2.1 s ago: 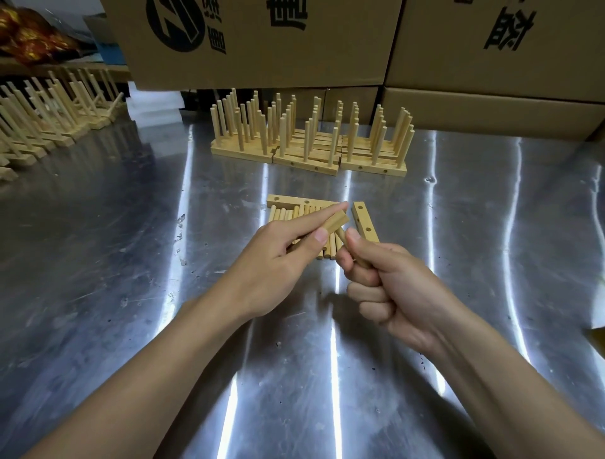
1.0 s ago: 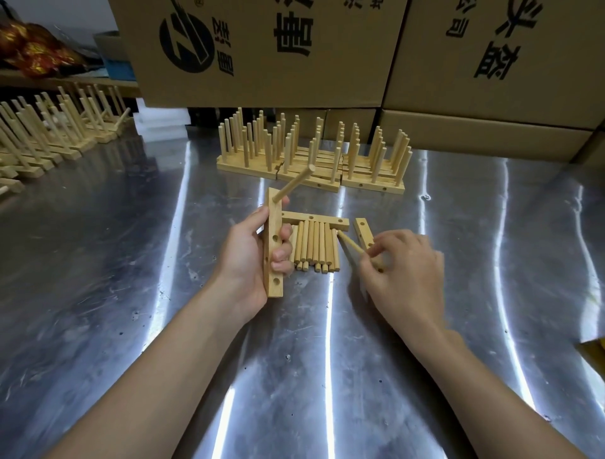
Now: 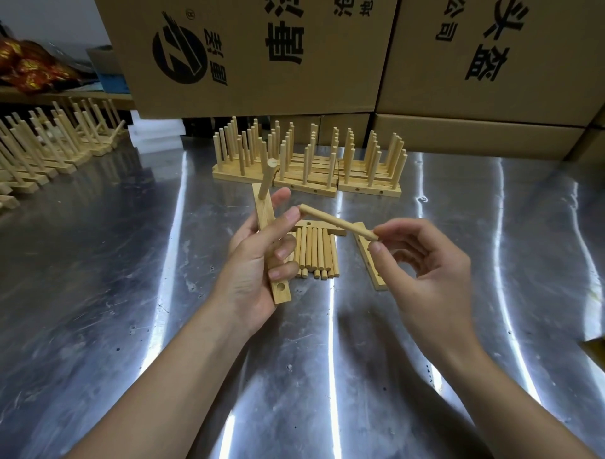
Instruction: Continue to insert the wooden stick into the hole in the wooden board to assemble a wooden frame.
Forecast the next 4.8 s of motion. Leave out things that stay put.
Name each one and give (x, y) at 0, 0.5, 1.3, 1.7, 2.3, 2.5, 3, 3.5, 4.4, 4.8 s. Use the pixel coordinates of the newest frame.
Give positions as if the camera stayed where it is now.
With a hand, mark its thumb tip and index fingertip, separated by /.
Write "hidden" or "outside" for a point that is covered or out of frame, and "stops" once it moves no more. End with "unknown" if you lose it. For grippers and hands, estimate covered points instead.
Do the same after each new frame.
wooden board with holes: (272, 243) (269, 240) (269, 240) (292, 257) (296, 266) (298, 264) (310, 265) (317, 269) (322, 256) (319, 251)
round wooden stick: (268, 179) (272, 178) (296, 199) (318, 206) (331, 222) (327, 206) (366, 230) (373, 243) (370, 247) (363, 239)
round wooden stick: (338, 221) (332, 229) (337, 230) (369, 236) (373, 237) (370, 255) (346, 282) (349, 284) (347, 286) (342, 283)
left hand: (302, 220)/(297, 196) (301, 219)/(292, 197) (299, 230)/(302, 225) (326, 244)/(322, 242) (332, 252)/(329, 255) (301, 219)/(338, 240) (319, 224)/(344, 241) (321, 228)/(352, 253) (318, 231)/(344, 251) (310, 226)/(337, 247)
right hand: (372, 249)/(376, 236) (356, 259)/(361, 245) (374, 239)/(375, 232) (365, 247)/(358, 229) (375, 240)/(367, 235) (363, 249)/(352, 255) (334, 279)/(330, 276) (339, 280)/(341, 284) (336, 271)/(350, 308) (333, 270)/(345, 300)

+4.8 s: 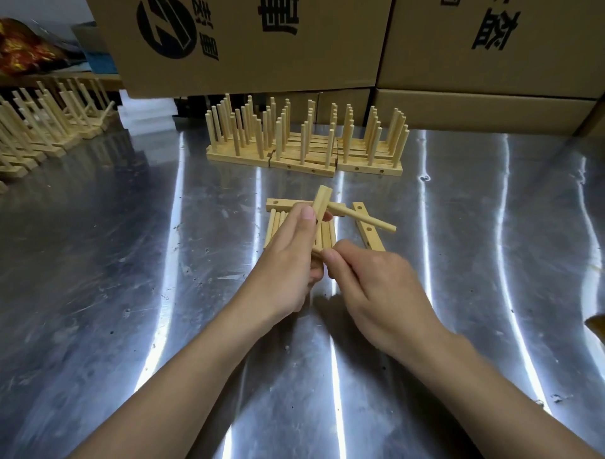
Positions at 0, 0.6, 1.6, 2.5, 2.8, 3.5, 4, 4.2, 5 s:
wooden board with holes: (316, 230) (312, 236) (319, 230) (314, 216) (217, 208) (214, 211) (220, 212) (224, 213) (275, 226)
round wooden stick: (362, 217) (367, 225) (370, 227) (359, 214) (235, 150) (224, 149) (232, 152) (240, 156) (293, 154)
round wooden stick: (340, 263) (336, 266) (340, 263) (336, 254) (249, 184) (239, 178) (247, 181) (254, 184) (300, 192)
round wooden stick: hidden hidden hidden hidden (333, 237) (333, 237) (338, 244) (347, 243) (345, 250)
left hand: (306, 203)/(335, 226) (308, 208)/(339, 233) (312, 211)/(337, 235) (300, 198)/(321, 221) (202, 184)/(236, 188) (204, 188)/(228, 188) (210, 187)/(234, 190) (216, 188)/(239, 191) (266, 197)/(290, 206)
right hand: (331, 250)/(343, 280) (320, 253)/(328, 279) (329, 249)/(330, 286) (332, 231)/(327, 269) (363, 230)/(368, 257) (372, 214)/(360, 220) (336, 256)/(338, 238) (333, 258)/(349, 250) (328, 260)/(328, 249)

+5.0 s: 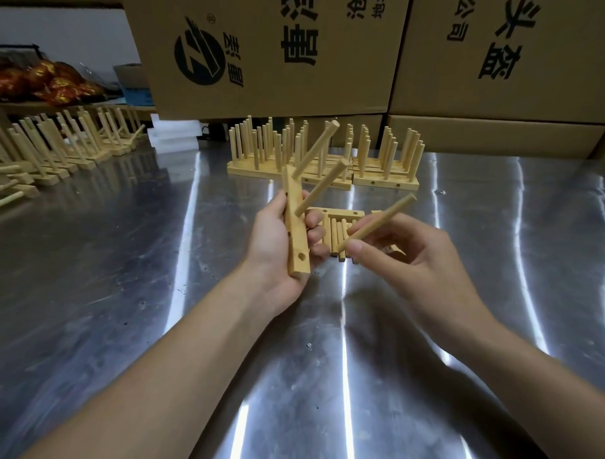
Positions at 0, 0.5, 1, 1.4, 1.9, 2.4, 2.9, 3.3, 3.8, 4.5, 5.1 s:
wooden board with holes: (296, 221) (309, 223) (308, 220) (302, 214) (300, 212) (287, 215) (295, 214) (316, 217) (314, 220) (330, 221) (337, 222)
round wooden stick: (316, 150) (353, 160) (357, 164) (350, 156) (347, 154) (319, 151) (337, 149) (376, 170) (367, 173) (390, 189) (399, 192)
round wooden stick: (321, 187) (352, 206) (357, 211) (350, 204) (350, 201) (327, 189) (339, 193) (369, 221) (364, 221) (378, 241) (384, 246)
round wooden stick: (375, 223) (360, 276) (356, 272) (352, 264) (353, 257) (375, 230) (338, 270) (344, 276) (347, 276) (356, 295) (363, 299)
left hand: (288, 192)/(311, 201) (303, 187)/(331, 209) (301, 182)/(330, 208) (297, 178)/(325, 202) (295, 175)/(324, 200) (276, 181)/(303, 197) (288, 183)/(319, 198) (310, 178)/(342, 209) (307, 181)/(339, 214) (325, 186)/(349, 220) (332, 186)/(355, 222)
right hand: (353, 247)/(353, 237) (328, 283)/(328, 267) (325, 279)/(325, 264) (331, 281)/(346, 251) (334, 272)/(345, 261) (366, 244)/(358, 246) (332, 268)/(315, 264) (331, 276)/(334, 285) (329, 274)/(339, 292) (331, 266)/(330, 305) (330, 276)/(346, 309)

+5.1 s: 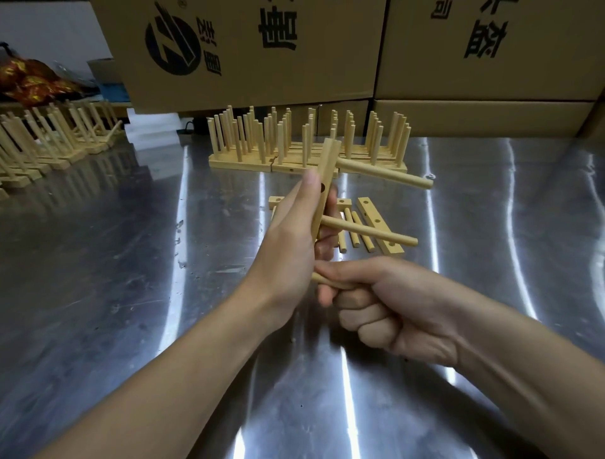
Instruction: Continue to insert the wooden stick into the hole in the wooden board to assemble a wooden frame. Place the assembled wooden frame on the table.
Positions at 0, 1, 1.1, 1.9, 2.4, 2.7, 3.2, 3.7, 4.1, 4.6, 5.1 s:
wooden board with holes: (320, 208) (329, 171) (364, 166) (375, 174) stops
wooden board with holes: (379, 226) (379, 226) (379, 226) (380, 225) (325, 291) (324, 296) stops
round wooden stick: (384, 173) (321, 124) (342, 129) (351, 147) stops
round wooden stick: (370, 231) (364, 134) (378, 132) (379, 147) stops
round wooden stick: (348, 287) (403, 145) (417, 136) (407, 149) stops
round wooden stick: hidden hidden hidden hidden hidden (344, 214) (344, 214) (344, 214) (344, 214) (360, 210) (330, 183)
round wooden stick: (363, 231) (363, 231) (363, 231) (363, 231) (363, 231) (363, 231) (363, 231) (360, 212) (392, 177) stops
round wooden stick: hidden hidden hidden hidden hidden hidden hidden (338, 187) (346, 187) (371, 181) (371, 181)
left hand: (311, 169)/(338, 207) (290, 180)/(298, 165) (285, 183)/(296, 166) (241, 185)/(231, 219) (212, 173)/(213, 196) (217, 177)/(219, 197) (220, 183)/(225, 204) (232, 188)/(239, 207) (243, 188)/(250, 210) (260, 192)/(268, 217) (326, 206)/(326, 196)
right hand: (314, 265)/(330, 299) (379, 182)/(376, 183) (399, 168)/(397, 166) (362, 218)/(397, 229) (325, 287)/(331, 277) (396, 202)/(389, 205) (397, 230)/(396, 238) (343, 246)/(350, 246) (360, 228)/(370, 236) (374, 225)/(378, 229) (358, 216)/(362, 195)

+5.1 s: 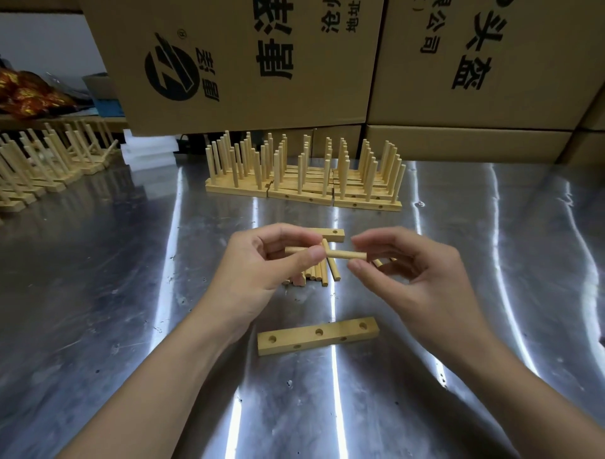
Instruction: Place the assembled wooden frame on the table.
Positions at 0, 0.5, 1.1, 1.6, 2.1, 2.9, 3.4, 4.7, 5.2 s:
wooden board with holes: (319, 336) (319, 336) (319, 336) (328, 283) (319, 302) (314, 299) (323, 282) (323, 273) (326, 286)
round wooden stick: (326, 253) (327, 249) (362, 251) (374, 272) (384, 264) (382, 275) (383, 275) (376, 273) (388, 281)
left hand: (321, 254)/(321, 242) (294, 248)/(293, 228) (311, 333)/(305, 291) (315, 266)/(329, 246) (322, 268)/(341, 253) (343, 274)/(360, 251) (345, 256)/(362, 222) (336, 253)/(354, 217) (341, 264)/(358, 232)
right hand: (352, 263)/(356, 245) (358, 261)/(363, 247) (363, 253)/(352, 264) (353, 275)/(363, 264) (362, 264)/(364, 251) (363, 257)/(369, 296) (366, 255)/(371, 296) (362, 255)/(381, 302) (358, 262)/(373, 302)

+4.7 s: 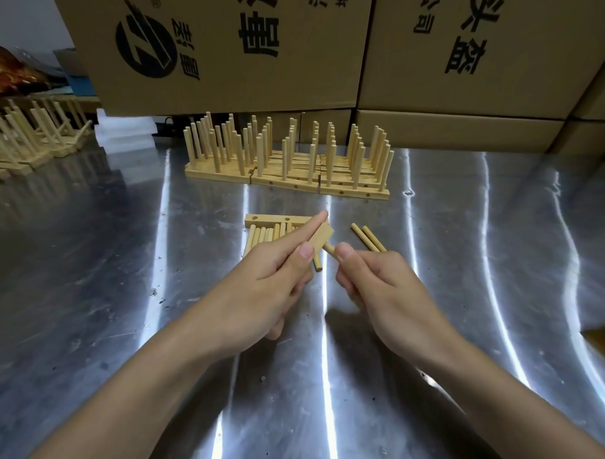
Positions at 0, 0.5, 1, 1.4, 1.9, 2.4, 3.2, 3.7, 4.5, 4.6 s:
wooden board with holes: (301, 263) (305, 277) (257, 245) (190, 233) (189, 232) (225, 236) (245, 245) (253, 253) (284, 244) (272, 241)
round wooden stick: (350, 264) (354, 273) (315, 210) (211, 176) (213, 176) (256, 173) (296, 191) (311, 208) (344, 235) (332, 224)
round wooden stick: hidden hidden hidden (277, 243) (270, 245) (285, 227) (289, 236) (297, 253) (318, 282) (316, 276)
left hand: (313, 241)/(334, 203) (320, 254)/(339, 220) (265, 207)/(278, 181) (179, 202)/(188, 182) (180, 203)/(188, 183) (224, 195)/(241, 181) (254, 205)/(270, 181) (267, 210)/(284, 187) (304, 231)/(313, 195) (294, 222)/(299, 185)
right hand: (342, 244)/(361, 293) (338, 251)/(352, 294) (400, 192)/(350, 250) (305, 282)/(305, 284) (262, 276)/(270, 261) (324, 238)/(319, 225) (331, 242)/(327, 222) (325, 259)/(314, 262) (297, 268)/(285, 278) (306, 274)/(284, 268)

